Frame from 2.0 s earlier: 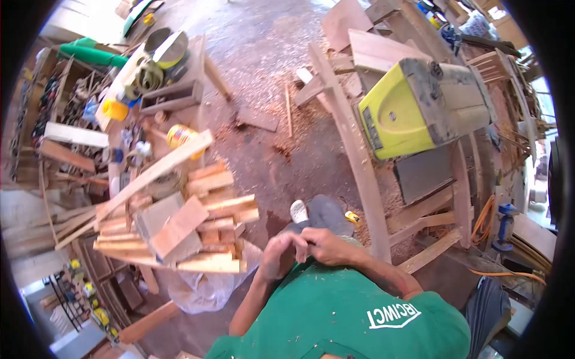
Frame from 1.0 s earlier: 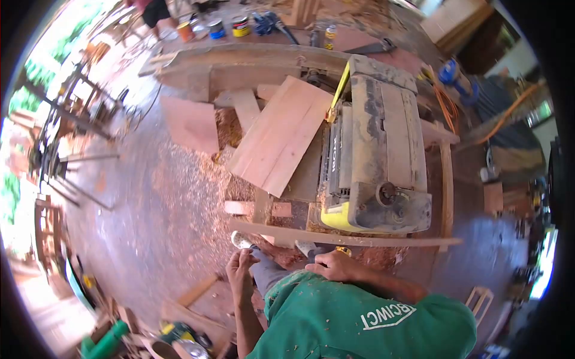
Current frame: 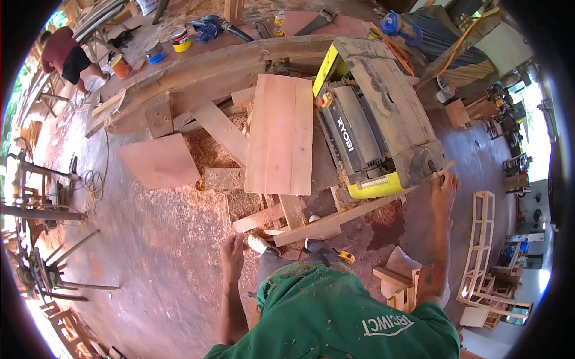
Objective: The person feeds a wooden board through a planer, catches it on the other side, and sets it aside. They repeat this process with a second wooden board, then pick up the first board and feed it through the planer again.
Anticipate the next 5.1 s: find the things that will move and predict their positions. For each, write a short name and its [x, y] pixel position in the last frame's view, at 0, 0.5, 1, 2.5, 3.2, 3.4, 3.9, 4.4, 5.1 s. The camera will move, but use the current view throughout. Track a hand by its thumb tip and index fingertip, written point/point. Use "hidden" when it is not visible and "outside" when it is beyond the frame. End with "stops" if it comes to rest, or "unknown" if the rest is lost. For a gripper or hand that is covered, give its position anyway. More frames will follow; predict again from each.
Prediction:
wide wooden board: [279, 134] [279, 134] [279, 134] [256, 181] [269, 155] stops
black planer crank handle with round knob: [439, 177] [427, 129] [423, 133] [441, 161] [442, 164] [440, 169] [443, 157] [426, 147] [431, 152]
left hand: [240, 237]/[245, 241] [240, 240]/[245, 244] [256, 224]/[256, 225] [209, 211]/[211, 209] [211, 164]/[210, 158] [214, 164]/[209, 159] [216, 163]/[210, 156] [214, 169]/[209, 164] [214, 166]/[211, 164]
right hand: [437, 175]/[442, 176] [421, 126]/[424, 128] [418, 125]/[421, 130] [444, 147]/[446, 150] [444, 147]/[446, 152] [443, 156]/[443, 162] [441, 140]/[442, 144] [415, 133]/[417, 139] [415, 142]/[416, 148]

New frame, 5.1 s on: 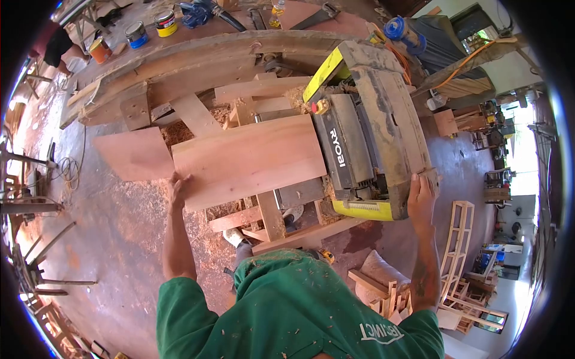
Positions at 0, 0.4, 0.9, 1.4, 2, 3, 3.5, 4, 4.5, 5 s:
wide wooden board: [251, 161] [246, 161] [244, 163] [241, 162] [243, 161] [238, 162] [232, 163] [235, 161] [232, 163] [226, 167]
black planer crank handle with round knob: [426, 180] [415, 186] [421, 187] stops
left hand: [191, 175]/[188, 171] [189, 179]/[184, 170] [191, 182]/[184, 170] [191, 183]/[181, 171] [192, 181]/[181, 170] [190, 181]/[179, 170] [189, 183]/[180, 170] [189, 182]/[179, 171] [187, 182]/[175, 174] [187, 186]/[176, 176]
right hand: [416, 177]/[416, 182] [406, 184]/[412, 171] [312, 110]/[309, 104] [310, 111]/[311, 106] [312, 112]/[312, 105] [308, 110]/[312, 106] [309, 113]/[311, 104] [311, 109]/[316, 106] [311, 107]/[319, 105] [321, 110]/[322, 108]

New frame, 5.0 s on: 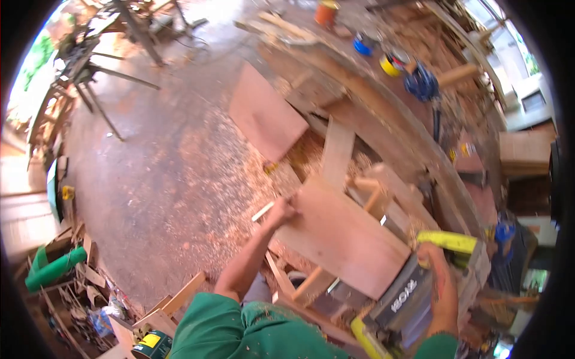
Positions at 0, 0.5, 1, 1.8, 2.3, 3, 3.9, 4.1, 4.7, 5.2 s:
wide wooden board: [341, 238] [342, 236] [341, 237] [340, 236] [340, 236] [352, 239] [359, 246] [360, 247] [365, 248] [419, 296]
left hand: [299, 214]/[298, 194] [300, 212]/[298, 196] [299, 212]/[300, 194] [298, 209]/[298, 190] [300, 209]/[302, 193] [319, 218]/[323, 209] [339, 240]/[345, 227] [345, 243]/[350, 230] [350, 250]/[351, 238] [243, 297]/[242, 287]
right hand: [420, 257]/[421, 254] [414, 254]/[416, 246] [429, 263]/[428, 259] [420, 266]/[424, 261] [431, 302]/[434, 288] outside outside outside outside outside

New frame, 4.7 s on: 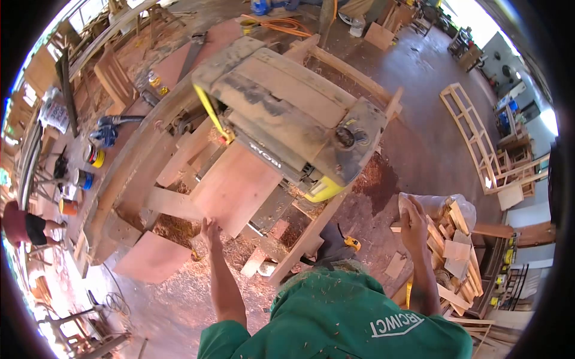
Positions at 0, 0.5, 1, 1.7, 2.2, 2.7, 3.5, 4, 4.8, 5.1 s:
wide wooden board: [238, 187] [301, 111] [301, 111] [301, 111] [301, 111] [309, 106] [312, 105] [313, 101] [356, 92] [389, 95]
left hand: [216, 219]/[209, 216] [281, 304]/[272, 303] [300, 272]/[298, 273] [358, 224]/[357, 226] [380, 227]/[377, 228] [385, 217]/[385, 218] [386, 215]/[384, 217] [384, 210]/[380, 216] [392, 121]/[390, 125] [402, 100]/[398, 99]
right hand: [408, 210]/[406, 198] [400, 207]/[399, 205] [403, 190]/[403, 192] [375, 94]/[371, 91] [338, 84]/[334, 83] [337, 81]/[335, 85] [338, 77]/[337, 80] [342, 76]/[343, 82] [396, 78]/[396, 84] [432, 99]/[425, 104]

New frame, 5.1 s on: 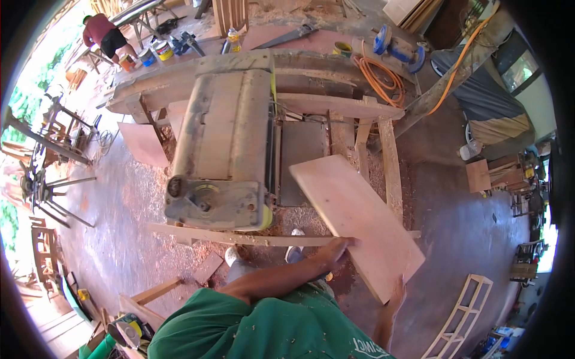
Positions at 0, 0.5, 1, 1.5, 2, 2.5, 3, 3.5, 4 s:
wide wooden board: [358, 223] outside [158, 185] [93, 213] [130, 178] [141, 163] [150, 158] [157, 157] [166, 158]
black planer crank handle with round knob: [176, 188] [176, 188] [176, 188] [176, 188] [176, 188] [175, 203] [177, 222] stops
left hand: [359, 241]/[365, 236] [246, 354]/[263, 351] [88, 256]/[79, 243] [96, 252]/[103, 248] [117, 179]/[126, 186] [132, 161]/[133, 163] [139, 156]/[140, 159] [145, 155]/[146, 156] [154, 156]/[152, 160]
right hand: [401, 279]/[394, 274] outside/[394, 350] [150, 255]/[172, 218] [129, 219]/[135, 214] [121, 195]/[125, 190] [164, 203]/[167, 195] [174, 272]/[191, 275] [214, 311]/[229, 315] [215, 307]/[231, 312]

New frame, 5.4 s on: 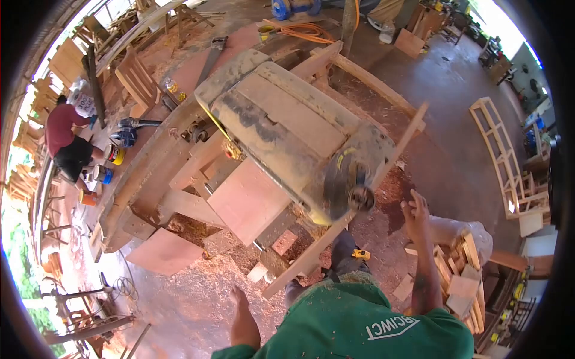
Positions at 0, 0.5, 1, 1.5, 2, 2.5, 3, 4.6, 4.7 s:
wide wooden board: [252, 197] [252, 197] [252, 197] [327, 120] [327, 118] [333, 112] [339, 106] [437, 73] [436, 80]
left hand: [233, 284]/[235, 287] [305, 312]/[305, 314] [321, 290]/[323, 292] [348, 295]/[346, 296] [335, 294]/[336, 295] [341, 285]/[344, 289] [340, 288]/[342, 291] [236, 231]/[226, 219] [255, 209]/[230, 186]
right hand: [404, 204]/[412, 190] [384, 122]/[385, 118] [360, 109]/[362, 107] [345, 101]/[347, 103] [350, 99]/[351, 102] [369, 101]/[368, 103] [373, 98]/[364, 107] [481, 120]/[490, 121] [506, 132]/[498, 122]

